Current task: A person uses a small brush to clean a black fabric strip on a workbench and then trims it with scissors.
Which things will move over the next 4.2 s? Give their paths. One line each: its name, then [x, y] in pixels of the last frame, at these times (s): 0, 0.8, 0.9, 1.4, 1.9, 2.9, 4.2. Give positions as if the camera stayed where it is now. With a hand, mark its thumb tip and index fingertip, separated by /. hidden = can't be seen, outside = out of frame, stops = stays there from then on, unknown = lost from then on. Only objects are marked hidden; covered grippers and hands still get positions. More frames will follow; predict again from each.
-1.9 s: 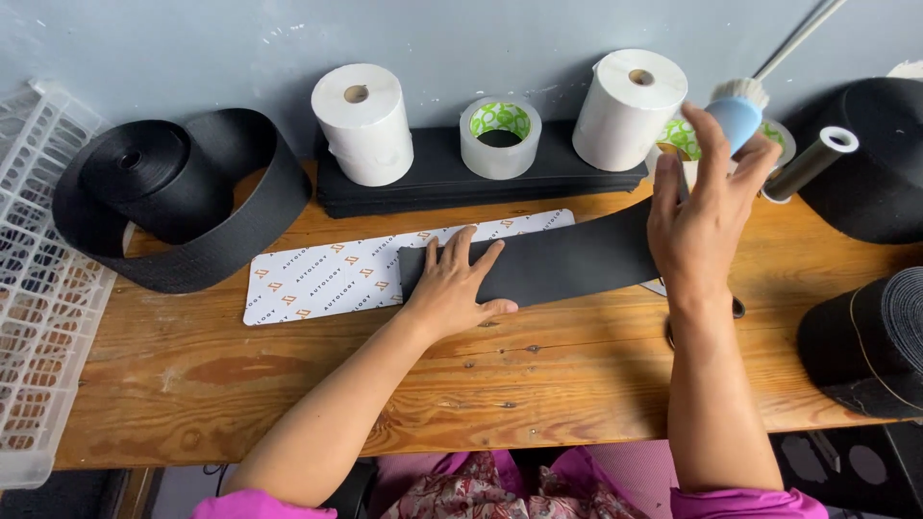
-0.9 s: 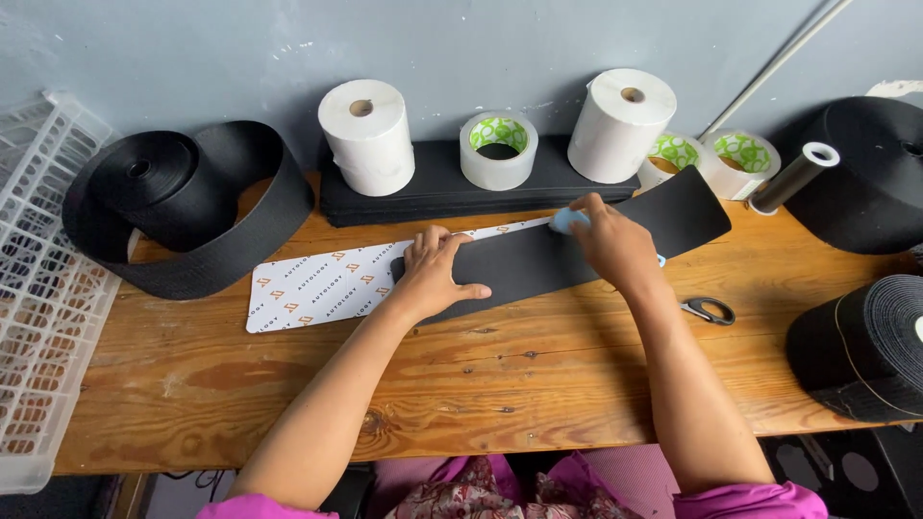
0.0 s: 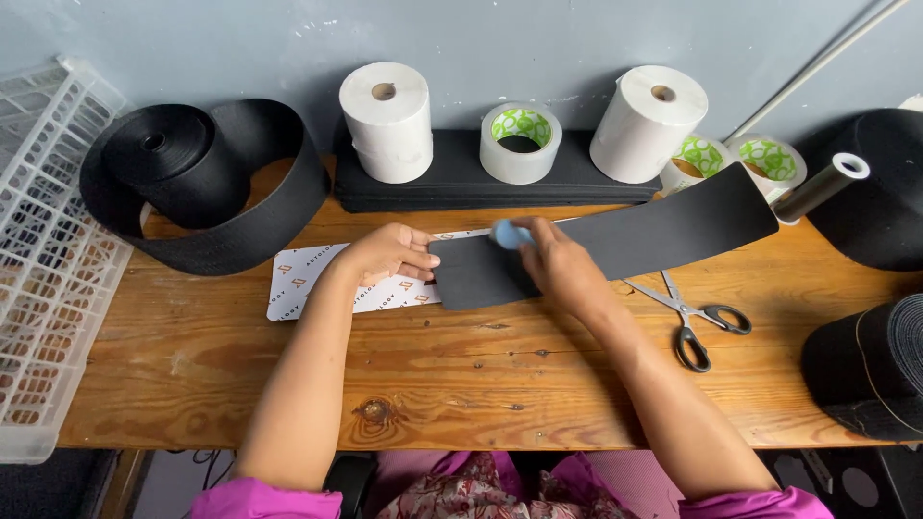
black fabric strip: [613, 245] [611, 246] [611, 248] [609, 251] [594, 256] [614, 260] [628, 267]
small light blue brush: [518, 236] [545, 244] [558, 242] [496, 258] [591, 235] [467, 274] [488, 271]
left hand: [439, 265]/[443, 245] [432, 270]/[440, 258] [433, 270]/[441, 258] [437, 271]/[443, 259] [436, 272]/[443, 257] [440, 271]/[448, 260] [460, 280]/[464, 272]
right hand: [520, 251]/[517, 227] [557, 249]/[545, 234] [573, 247]/[563, 235] [508, 265]/[493, 246] [603, 243]/[596, 225] [472, 282]/[476, 269] [497, 275]/[488, 256]

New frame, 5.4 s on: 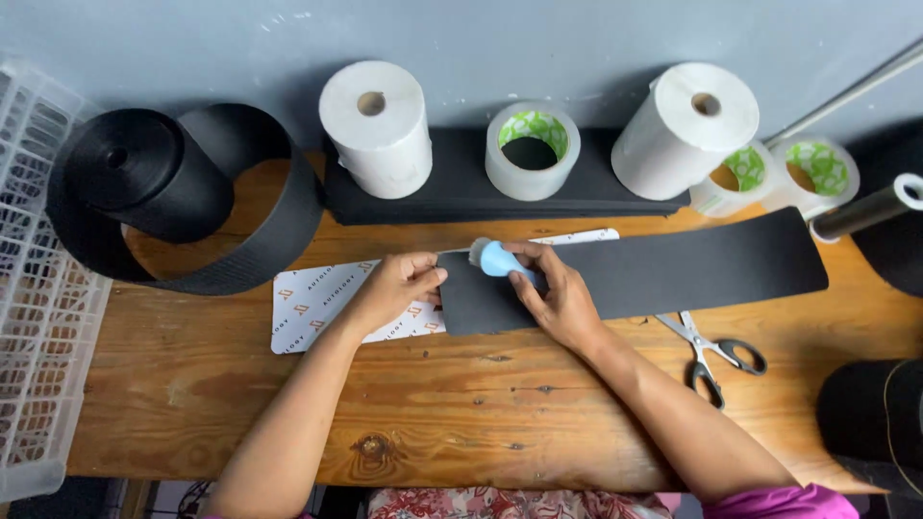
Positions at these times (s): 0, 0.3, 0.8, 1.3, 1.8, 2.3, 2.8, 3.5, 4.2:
small light blue brush: [503, 262] [508, 260] [495, 263] [470, 275] [469, 289] [464, 286] [472, 293] [470, 293] [468, 280]
left hand: [444, 275]/[451, 270] [447, 279]/[457, 274] [444, 278]/[453, 273] [450, 283]/[460, 276] [441, 287]/[459, 275] [444, 290]/[460, 275] [431, 291]/[447, 280] [434, 293]/[440, 288] [436, 291]/[441, 286]
right hand: [513, 278]/[511, 251] [518, 276]/[514, 243] [501, 277]/[499, 245] [471, 284]/[474, 268] [479, 298]/[473, 282] [473, 298]/[471, 283] [480, 302]/[475, 290] [476, 301]/[478, 287] [477, 289]/[468, 273]

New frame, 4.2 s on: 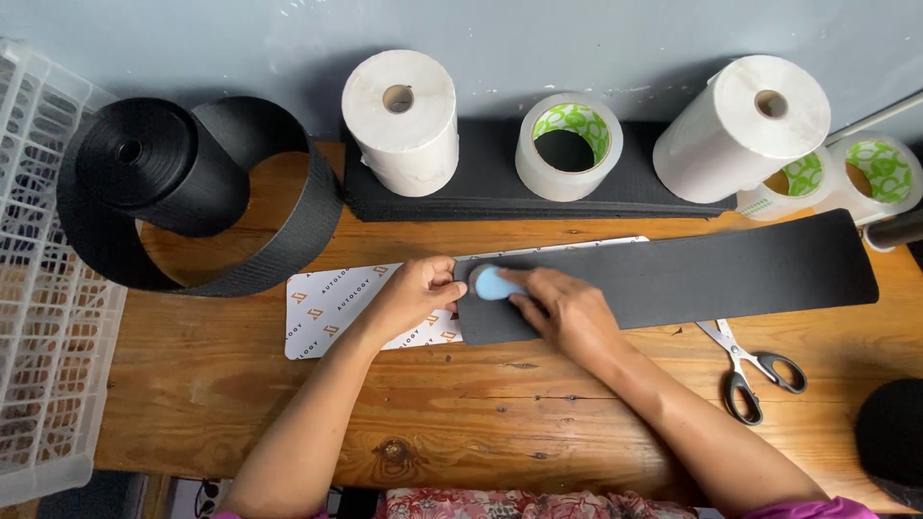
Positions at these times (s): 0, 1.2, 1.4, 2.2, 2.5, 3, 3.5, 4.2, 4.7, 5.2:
black fabric strip: [666, 281] [591, 291] [536, 306] [536, 264] [534, 273] [528, 294] [495, 293] [486, 291] [469, 294] [503, 294]
small light blue brush: [499, 285] [508, 287] [507, 283] [508, 284] [533, 264] [513, 279] [518, 273] [635, 255] [636, 260] [734, 226]
left hand: [464, 292]/[469, 288] [394, 278]/[398, 268] [361, 283]/[353, 251] [466, 315]/[458, 249] [459, 315]/[454, 261] [450, 327]/[459, 271] [499, 329]/[497, 254] [474, 329]/[478, 261] [447, 316]/[454, 246] [365, 354]/[379, 323]
right hand: [508, 295]/[500, 278] [516, 299]/[512, 283] [514, 294]/[515, 283] [512, 292]/[513, 280] [542, 278]/[538, 259] [520, 292]/[512, 276] [526, 285]/[521, 264] [647, 265]/[647, 246] [651, 274]/[650, 258] [705, 243]/[693, 252]

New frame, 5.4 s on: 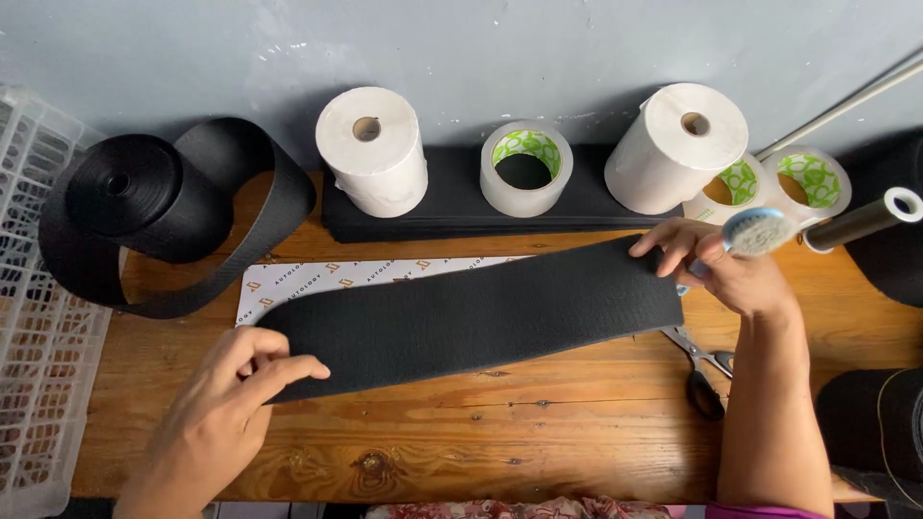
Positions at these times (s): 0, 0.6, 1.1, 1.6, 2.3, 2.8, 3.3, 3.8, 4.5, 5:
black fabric strip: [469, 317] [446, 318] [439, 316] stops
small light blue brush: [746, 235] [568, 281] [581, 258] [588, 261] [617, 256] [615, 289] [635, 293] [565, 261] [538, 259] [625, 252]
left hand: [260, 379]/[321, 369] [461, 376]/[453, 307] [513, 337]/[525, 288] [502, 336]/[523, 295] stops
right hand: [707, 245]/[665, 276] [589, 289]/[581, 276] [584, 279]/[580, 239] [607, 264]/[594, 248] [639, 262]/[630, 252] [635, 286]/[617, 281] [655, 289]/[635, 281] [582, 267]/[570, 251] [549, 269]/[547, 255] [644, 260]/[635, 250]

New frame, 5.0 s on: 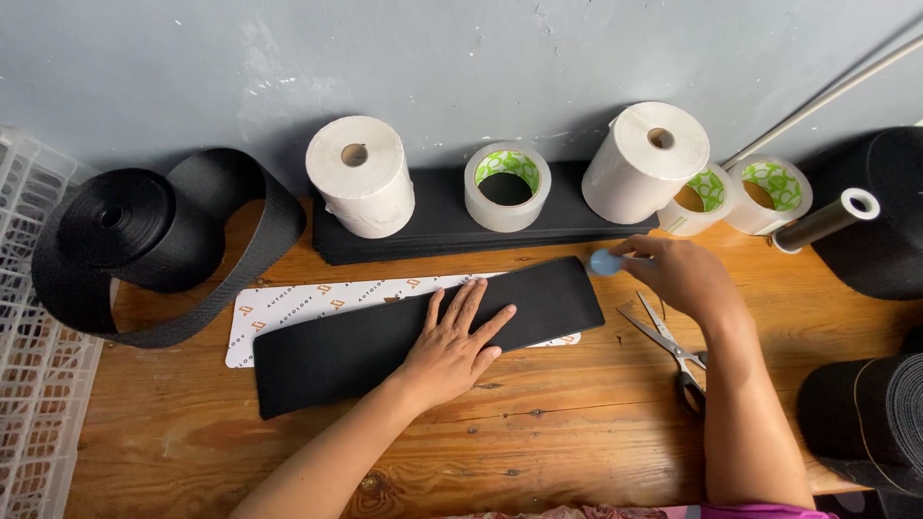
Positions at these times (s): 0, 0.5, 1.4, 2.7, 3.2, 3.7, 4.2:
black fabric strip: [430, 334] [430, 335] [443, 328] [441, 321] [447, 319] [456, 314] [459, 315]
small light blue brush: [610, 262] [545, 296] [553, 266] [515, 290] [553, 279] [575, 256] [510, 282]
left hand: [497, 349]/[515, 307] [499, 349]/[511, 304] [505, 345]/[494, 290] [485, 347]/[488, 299] [475, 345]/[469, 282] [469, 343]/[469, 280] [463, 339]/[462, 282]
right hand: [629, 268]/[619, 259] [563, 299]/[551, 281] [569, 277]/[561, 258] [531, 292]/[519, 276] [566, 283]/[560, 269] [598, 266]/[580, 247] [527, 289]/[514, 278]

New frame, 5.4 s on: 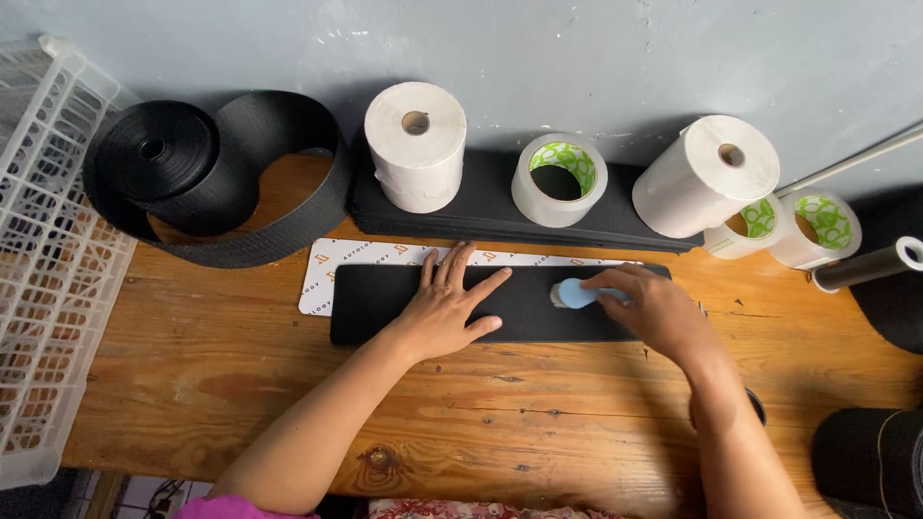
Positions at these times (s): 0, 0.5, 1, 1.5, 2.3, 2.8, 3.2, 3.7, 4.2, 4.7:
black fabric strip: [505, 303] [507, 302] [509, 302] [510, 302] [512, 301] [512, 298] [537, 299] stops
small light blue brush: [580, 294] [550, 306] [632, 296] [595, 316] [527, 284] [533, 284] [450, 267] [454, 267] [490, 248] [441, 291]
left hand: [499, 320]/[507, 270] [492, 311]/[508, 270] [492, 309]/[509, 268] [495, 314]/[500, 268] [460, 347]/[460, 266] [415, 328]/[411, 250] [433, 329]/[424, 253] [397, 300]/[398, 249] [397, 301]/[399, 250] [391, 288]/[402, 255]
right hand: [603, 297]/[590, 287] [565, 305]/[552, 300] [648, 294]/[639, 293] [608, 314]/[603, 310] [542, 287]/[534, 275] [551, 282]/[545, 275] [466, 271]/[458, 260] [469, 269]/[466, 261] [503, 250]/[503, 239] [454, 295]/[447, 286]

